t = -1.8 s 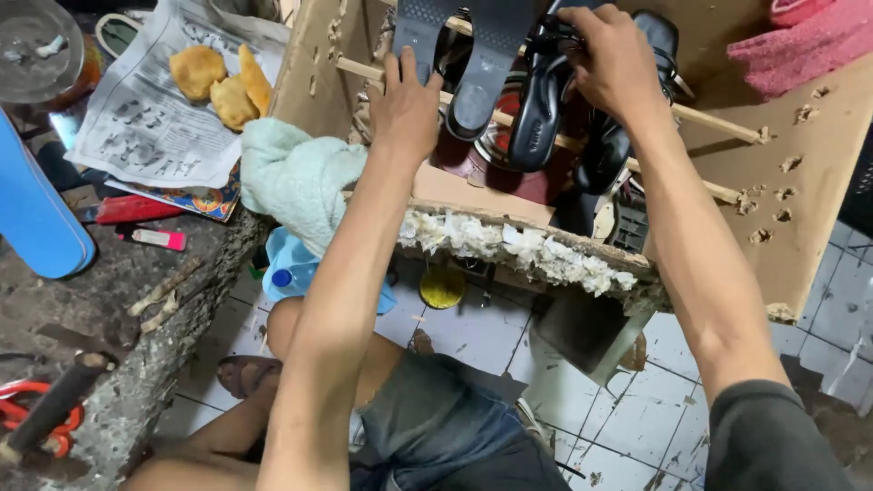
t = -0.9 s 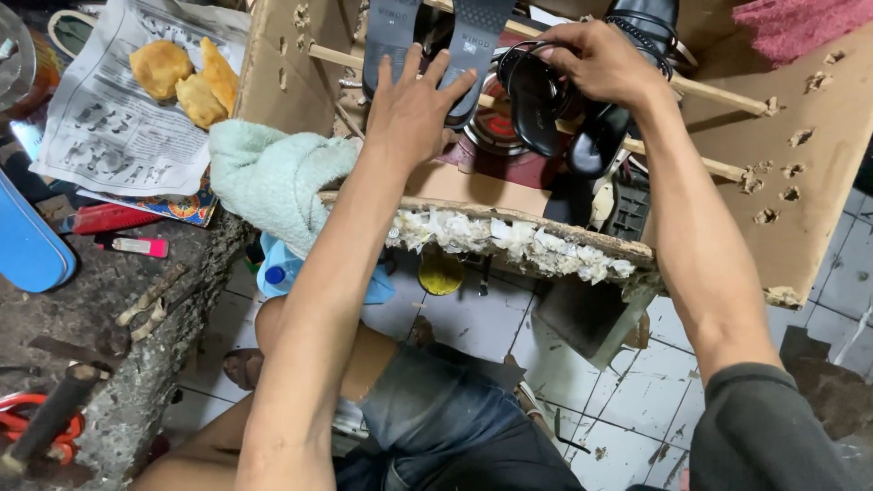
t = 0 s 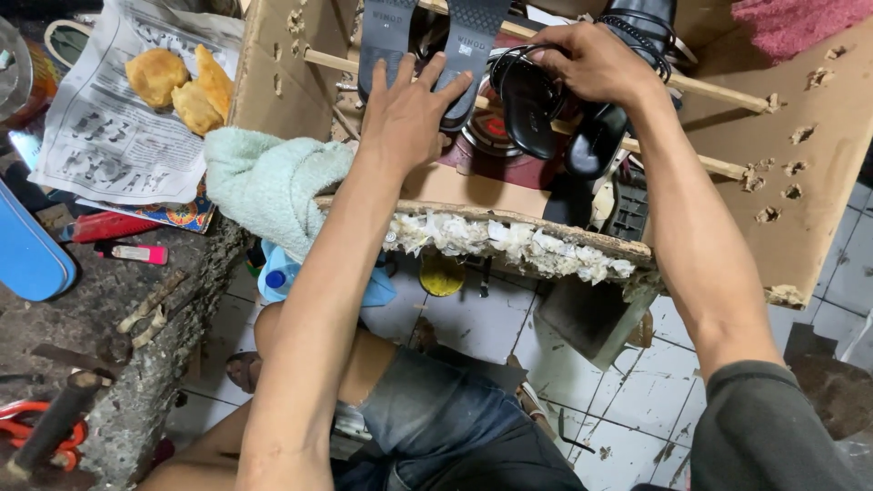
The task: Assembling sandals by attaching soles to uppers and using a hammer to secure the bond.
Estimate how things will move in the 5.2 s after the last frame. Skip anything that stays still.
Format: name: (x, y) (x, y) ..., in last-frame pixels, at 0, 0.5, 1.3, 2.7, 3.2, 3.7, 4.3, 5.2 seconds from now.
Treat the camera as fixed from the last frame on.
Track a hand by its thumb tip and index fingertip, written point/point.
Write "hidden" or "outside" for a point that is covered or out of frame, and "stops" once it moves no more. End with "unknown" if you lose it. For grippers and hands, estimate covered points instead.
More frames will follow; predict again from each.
black strappy sandal upper with pink underside: (529, 98) (531, 98) hidden hidden hidden (518, 74) outside outside
hammer with black-wrapped handle: (50, 430) (50, 430) (50, 430) (50, 430) (50, 430) (50, 430) (50, 430) (102, 415)
left hand: (428, 131)/(469, 72) (428, 134)/(470, 71) (431, 138)/(470, 72) (419, 136)/(470, 74) (408, 131)/(470, 73) (387, 184)/(376, 119) outside outside

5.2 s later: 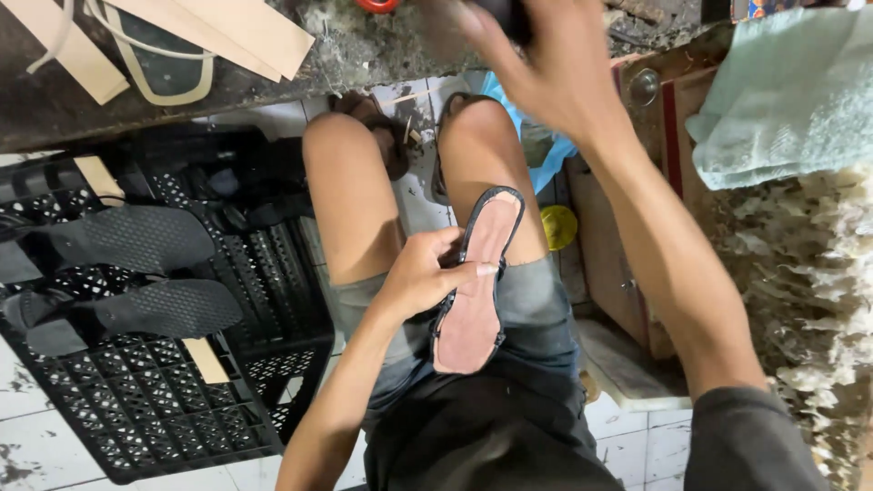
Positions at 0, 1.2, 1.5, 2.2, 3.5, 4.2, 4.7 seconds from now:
black strappy sandal upper with pink underside: (475, 282) (506, 279) (506, 291) (432, 258) (452, 264) (461, 270) (466, 272)
hammer with black-wrapped handle: (484, 19) (622, 229) (587, 254) (619, 281) (623, 307) (621, 341) (623, 353)
left hand: (491, 268)/(443, 264) (507, 264)/(498, 252) (512, 271)/(503, 247) (414, 267)/(396, 246) (422, 278)/(411, 271) (433, 285)/(422, 276) (438, 287)/(426, 278)
right hand: (463, 12)/(499, 14) (592, 245)/(591, 277) (574, 267)/(570, 302) (617, 299)/(596, 307) (620, 317)/(589, 324) (614, 355)/(574, 357) (607, 356)/(568, 365)

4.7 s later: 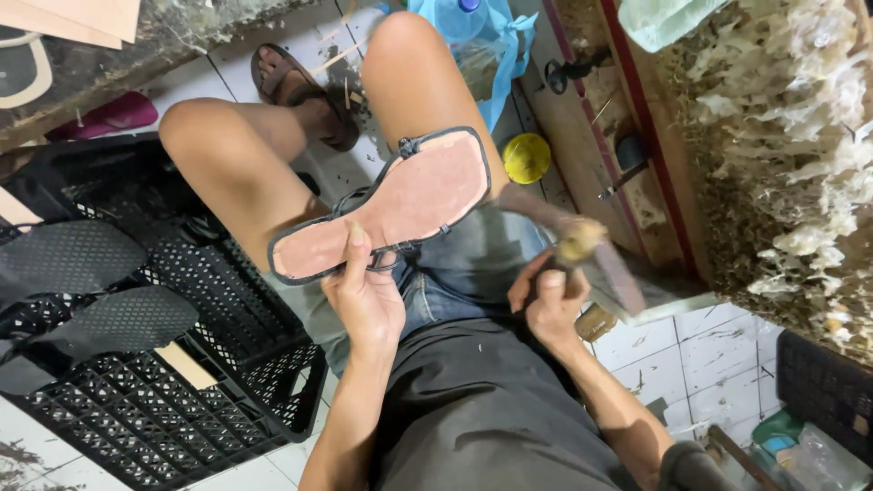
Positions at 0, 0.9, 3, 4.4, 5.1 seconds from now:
black strappy sandal upper with pink underside: (385, 211) (382, 204) (333, 184) (363, 183) (363, 182)
hammer with black-wrapped handle: (570, 256) (508, 298) outside hidden hidden
left hand: (357, 233)/(343, 228) (359, 228)/(342, 225) (287, 192)/(276, 176) (332, 242)/(315, 199) (329, 238)/(313, 198)
right hand: (550, 263)/(517, 285) (483, 307)/(501, 297) outside (351, 208)/(345, 199) (345, 208)/(343, 201)

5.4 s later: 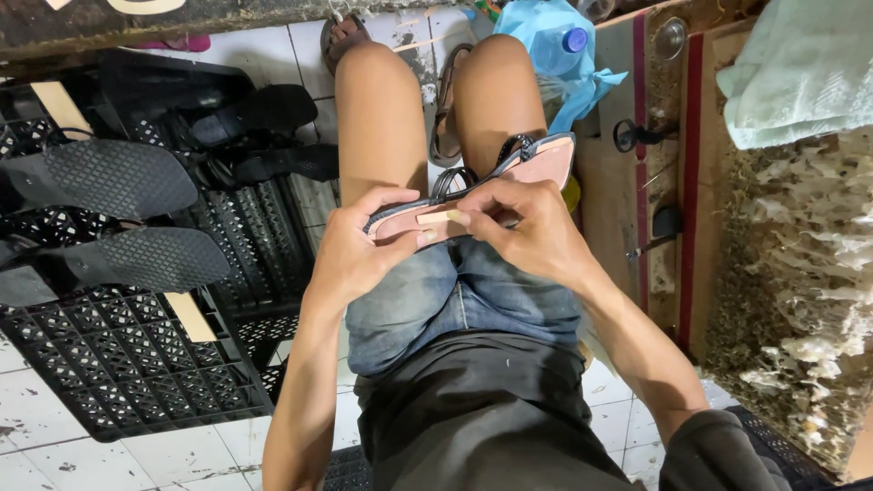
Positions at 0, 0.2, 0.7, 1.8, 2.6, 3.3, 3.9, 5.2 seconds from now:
black strappy sandal upper with pink underside: (472, 195) (472, 194) (472, 194) (467, 187) (476, 198) (475, 195) (478, 190) (488, 279)
small beige strip: (439, 217) (439, 215) (439, 212) (432, 200) (442, 209) (443, 205) (446, 203) (496, 273)
small beige strip: hidden hidden hidden hidden (504, 293) (443, 236) (454, 225) (475, 286)
left hand: (423, 243)/(418, 198) (424, 236)/(418, 196) (420, 219)/(415, 193) (415, 205)/(410, 188) (429, 225)/(408, 186) (433, 219)/(412, 187) (434, 225)/(403, 187) (472, 274)/(464, 257)
right hand: (463, 214)/(459, 209) (463, 212)/(460, 207) (465, 201)/(478, 186) outside (509, 276)/(502, 287) (461, 236)/(456, 225) (463, 228)/(474, 217) (517, 280)/(540, 254)

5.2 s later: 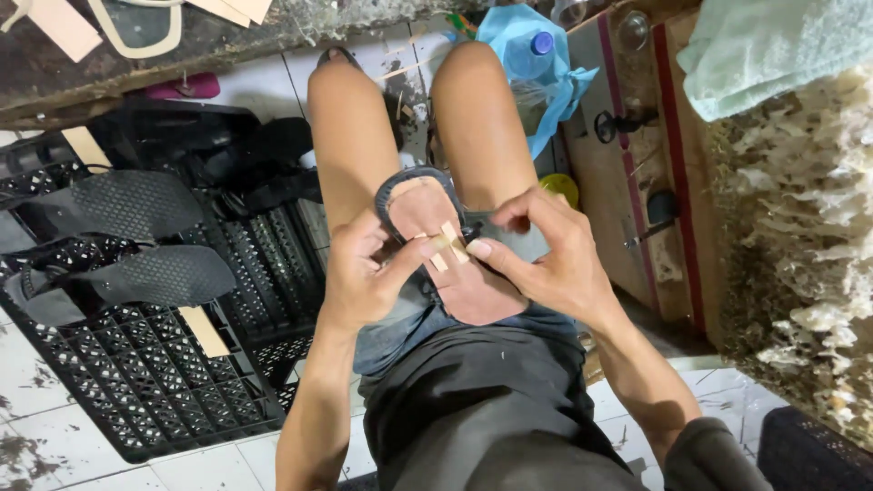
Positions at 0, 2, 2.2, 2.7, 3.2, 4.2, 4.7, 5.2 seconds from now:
black strappy sandal upper with pink underside: (447, 248) (853, 249) (697, 266) (491, 287) (463, 249) (454, 305) stops
black block-heel sole: hidden hidden outside (579, 272) (500, 324) (497, 338) stops
small beige strip: (454, 241) (871, 238) (708, 250) (492, 264) hidden hidden hidden hidden
small beige strip: (435, 255) (855, 221) (693, 238) (472, 264) hidden hidden hidden hidden
left hand: (431, 244)/(422, 229) outside (731, 171)/(727, 165) (466, 196)/(501, 198) (434, 226)/(460, 192) (436, 269)/(467, 241) stops

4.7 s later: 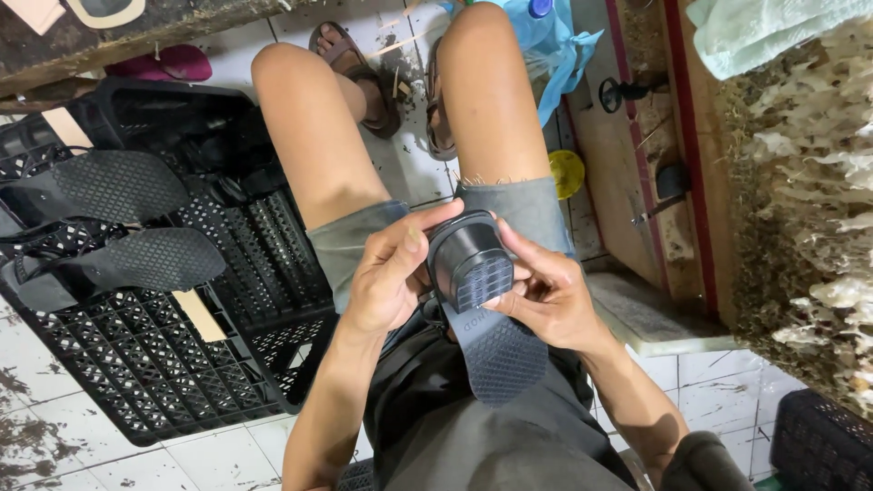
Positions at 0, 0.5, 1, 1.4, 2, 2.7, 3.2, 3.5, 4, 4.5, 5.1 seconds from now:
black strappy sandal upper with pink underside: (439, 273) (438, 277) (431, 270) (416, 279) (400, 310) (492, 227) (493, 235) (492, 235) (490, 239) (497, 234) (505, 230)
black block-heel sole: (487, 307) (489, 307) (489, 303) (476, 306) (461, 322) (517, 264) (511, 278) stops
left hand: (417, 234)/(451, 203) (415, 231)/(451, 200) (486, 282)/(449, 197) (469, 283)/(445, 203) (466, 307)/(451, 242) (442, 323)/(420, 265) (480, 308)/(471, 273) (479, 308)/(471, 277) (486, 300)/(475, 285) (499, 290)/(476, 286) (509, 275)/(488, 274)
right hand: (490, 302)/(501, 223) (492, 297)/(503, 218) (500, 294)/(511, 220) (480, 301)/(492, 228) (465, 321)/(466, 258) (573, 253)/(563, 217) (515, 294)/(522, 258) (510, 287)/(522, 257) (515, 266)/(530, 260) (520, 260)/(540, 259) (527, 261)/(538, 257)

